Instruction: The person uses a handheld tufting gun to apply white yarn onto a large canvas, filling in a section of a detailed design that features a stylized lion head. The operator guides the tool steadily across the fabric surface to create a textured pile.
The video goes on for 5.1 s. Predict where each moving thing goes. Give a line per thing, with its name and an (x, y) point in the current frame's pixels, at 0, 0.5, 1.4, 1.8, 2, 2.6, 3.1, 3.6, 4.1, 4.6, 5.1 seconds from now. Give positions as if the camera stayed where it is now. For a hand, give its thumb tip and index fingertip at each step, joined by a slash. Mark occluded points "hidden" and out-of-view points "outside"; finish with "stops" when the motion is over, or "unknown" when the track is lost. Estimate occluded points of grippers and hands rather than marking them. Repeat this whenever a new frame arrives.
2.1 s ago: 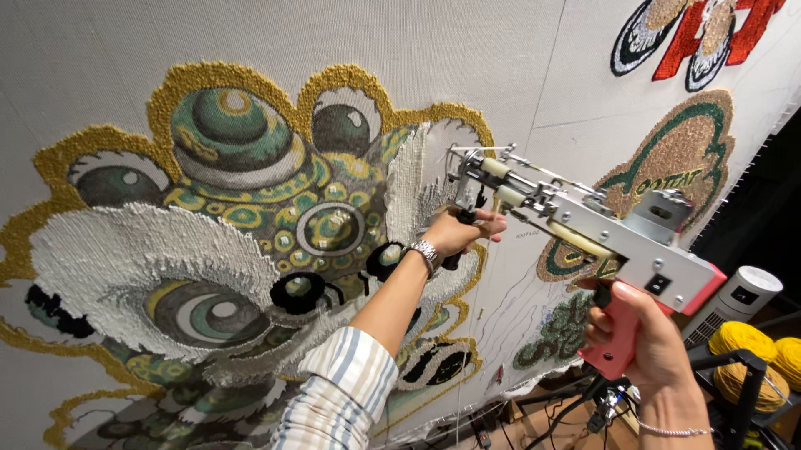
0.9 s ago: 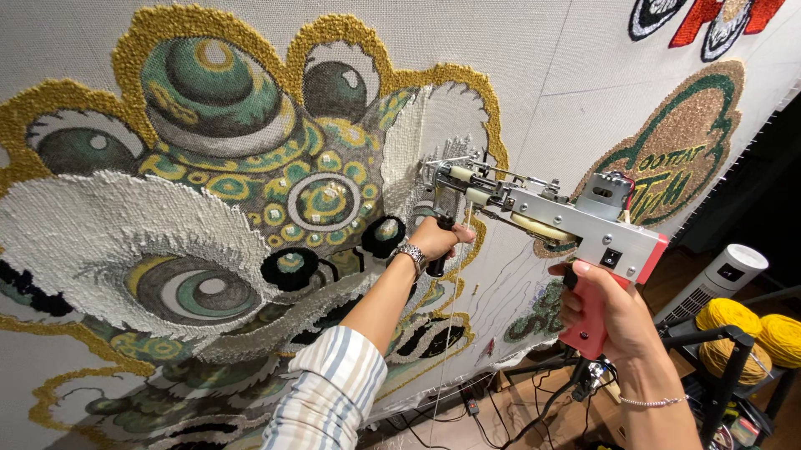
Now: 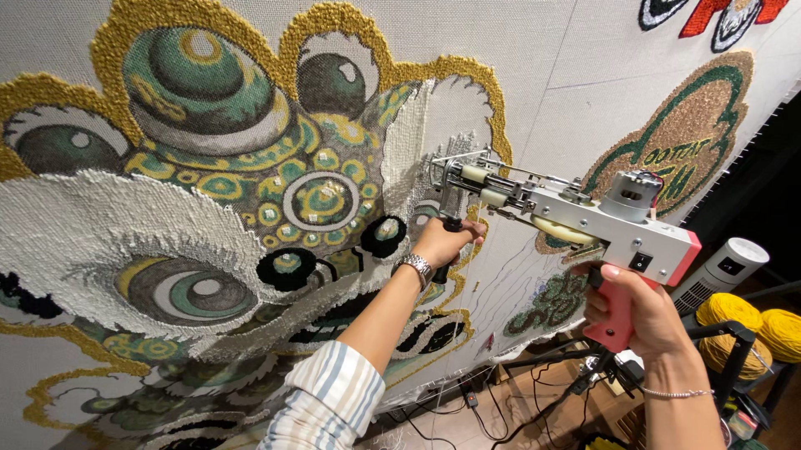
silver and pink tufting gun: (582, 220) (564, 215) (522, 207) (510, 214) (511, 208) (519, 196) (521, 182) (523, 172) (524, 165) (528, 158) (533, 147)
left hand: (483, 229)/(478, 238) (474, 224)/(469, 231) (443, 214)/(426, 220) (404, 202)/(393, 200) (402, 197)/(390, 193) (404, 184)/(393, 180) (403, 168)/(390, 166) (404, 156)/(391, 152) (401, 153)/(389, 145) (398, 147)/(385, 138) (405, 135)/(392, 126)
right hand: (608, 270)/(586, 265) (589, 262)/(575, 256) (525, 251)/(533, 260) (508, 256)/(508, 266) (506, 252)/(505, 264) (514, 243)/(512, 259) (517, 230)/(518, 243) (520, 221)/(518, 238) (520, 214)/(515, 233) (521, 209)/(510, 224) (527, 200)/(517, 221)

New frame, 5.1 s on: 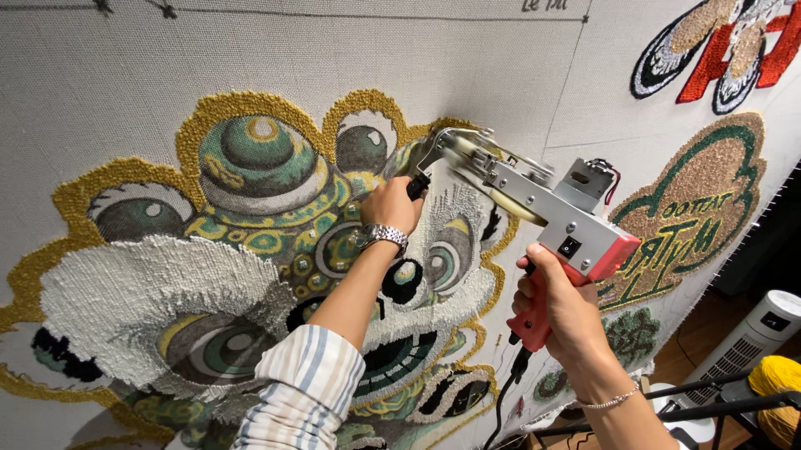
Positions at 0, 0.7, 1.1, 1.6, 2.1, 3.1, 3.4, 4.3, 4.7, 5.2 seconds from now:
silver and pink tufting gun: (536, 202) (616, 218) (628, 245) (588, 281) (581, 277) (561, 266) (533, 265) (525, 259) (530, 247) (534, 237)
left hand: (424, 195)/(412, 187) (515, 225)/(512, 231) (521, 246)/(519, 245) (499, 291)/(496, 298) (491, 293)/(488, 298) (482, 280)/(472, 284) (453, 259)/(440, 273) (443, 240)/(433, 256) (445, 230)/(434, 249) (446, 221)/(435, 233)
right hand: (532, 247)/(526, 266) (646, 276)/(632, 277) (660, 308)/(616, 302) (616, 333)/(600, 329) (602, 326)/(580, 332) (574, 308)/(559, 316) (536, 304)/(533, 312) (525, 297)/(524, 310) (531, 287)/(529, 298) (536, 278)/(535, 287)

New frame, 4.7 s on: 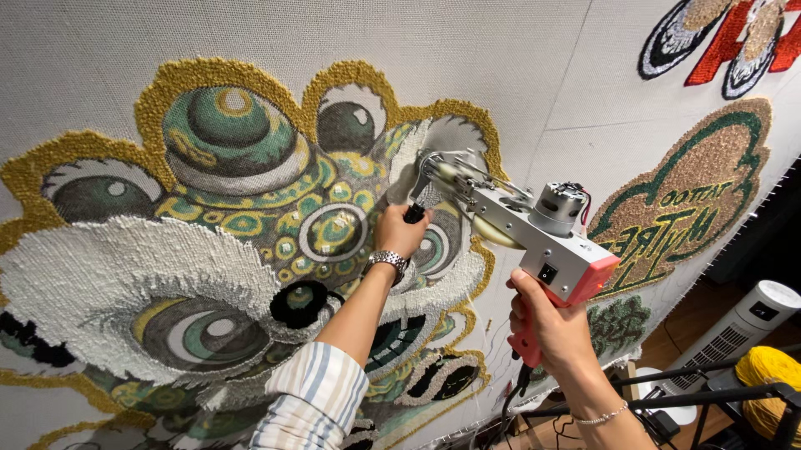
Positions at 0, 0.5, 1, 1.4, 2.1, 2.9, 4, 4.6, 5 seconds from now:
silver and pink tufting gun: (519, 231) (524, 221) (524, 211) (530, 201) (530, 193) (538, 183) (627, 220) (569, 253) (515, 282)
left hand: (432, 212)/(421, 231) (433, 202)/(422, 215) (431, 196)/(419, 212) (434, 184)/(421, 197) (431, 177)/(420, 199) (433, 171)/(421, 184) (521, 218)/(518, 213) (470, 266)/(475, 265) (431, 305)/(434, 305)
right hand: (516, 274)/(515, 286) (522, 265)/(521, 275) (523, 258)/(521, 271) (529, 250)/(522, 262) (526, 245)/(512, 255) (537, 233)/(520, 251) (649, 280)/(632, 286) (612, 283)/(585, 290) (554, 300)/(540, 313)

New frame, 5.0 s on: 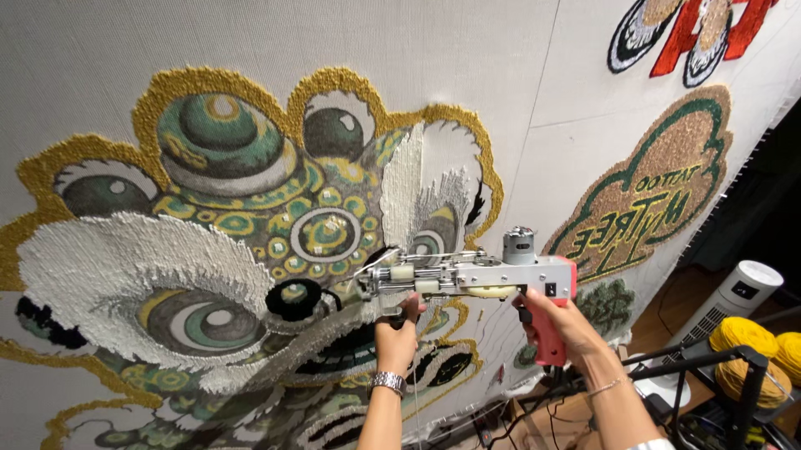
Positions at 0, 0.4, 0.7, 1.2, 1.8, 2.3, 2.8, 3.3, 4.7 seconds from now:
silver and pink tufting gun: (494, 276) (535, 310) (569, 317) (615, 341) (635, 348) (626, 298) (575, 263) (551, 257) (546, 258)
left hand: (414, 301)/(418, 301) (450, 326)/(450, 334) (476, 334)/(477, 340) (528, 354)/(519, 361) (535, 361)/(529, 364) (516, 312)/(493, 327) (460, 273)/(453, 290) (444, 269)/(437, 290) (441, 268)/(434, 288)
right hand: (531, 293)/(520, 306) (575, 335)/(561, 340) (613, 344)/(594, 356) (661, 369)/(633, 378) (679, 378)/(653, 386) (654, 356)/(639, 354) (595, 311)/(588, 313) (566, 300)/(564, 303) (558, 300)/(551, 304)

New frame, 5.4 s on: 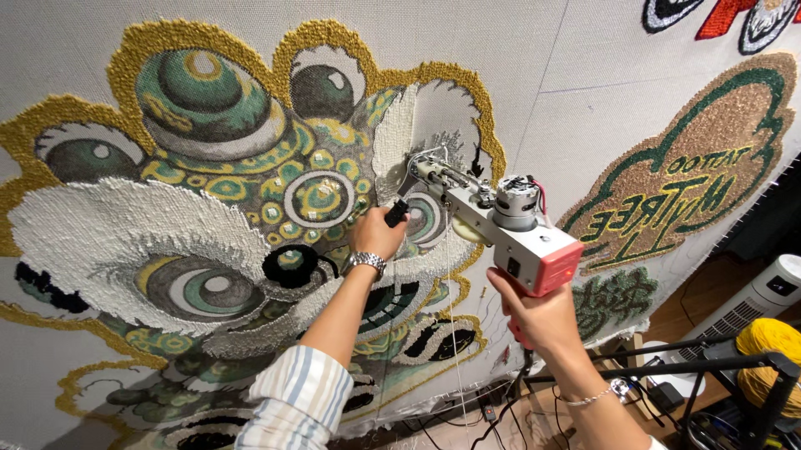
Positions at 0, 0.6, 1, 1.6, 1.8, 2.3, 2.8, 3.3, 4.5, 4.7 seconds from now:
silver and pink tufting gun: (496, 231) (491, 225) (490, 223) (496, 210) (498, 205) (499, 194) (497, 179) (500, 169) (504, 161) (516, 167)
left hand: (407, 217)/(397, 223) (394, 210)/(388, 211) (393, 208)/(386, 206) (392, 201)/(385, 197) (392, 195)/(384, 193) (389, 186)/(383, 186) (386, 174)/(377, 166) (386, 166)/(376, 154) (385, 155)/(377, 149) (404, 158)/(393, 158)
right hand: (493, 277)/(499, 284) (486, 268)/(488, 278) (484, 267)/(488, 276) (486, 255)/(490, 264) (487, 251)/(491, 264) (487, 240)/(492, 249) (486, 231)/(486, 238) (488, 221)/(488, 234) (491, 216)/(489, 230) (501, 225)/(498, 231)

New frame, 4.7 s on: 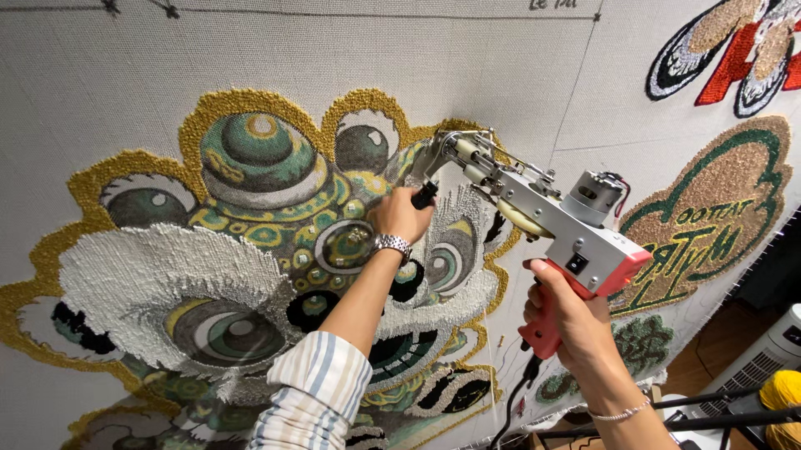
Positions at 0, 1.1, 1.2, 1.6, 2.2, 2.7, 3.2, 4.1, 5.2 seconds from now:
silver and pink tufting gun: (544, 215) (621, 272) (613, 272) (605, 269) (589, 259) (542, 261) (526, 260) (536, 239) (540, 217)
left hand: (437, 205)/(425, 205) (521, 277)/(525, 281) (517, 285)/(518, 290) (508, 288)/(507, 292) (497, 284)/(496, 286) (459, 265)/(444, 271) (423, 249)/(416, 250) (423, 230)/(421, 233) (423, 206)/(419, 208)
right hand: (537, 267)/(533, 272) (645, 328)/(626, 329) (637, 326)/(629, 328) (628, 322)/(614, 323) (608, 307)/(598, 310) (544, 305)/(550, 308) (523, 302)/(528, 310) (530, 284)/(535, 292) (534, 264)/(536, 271)

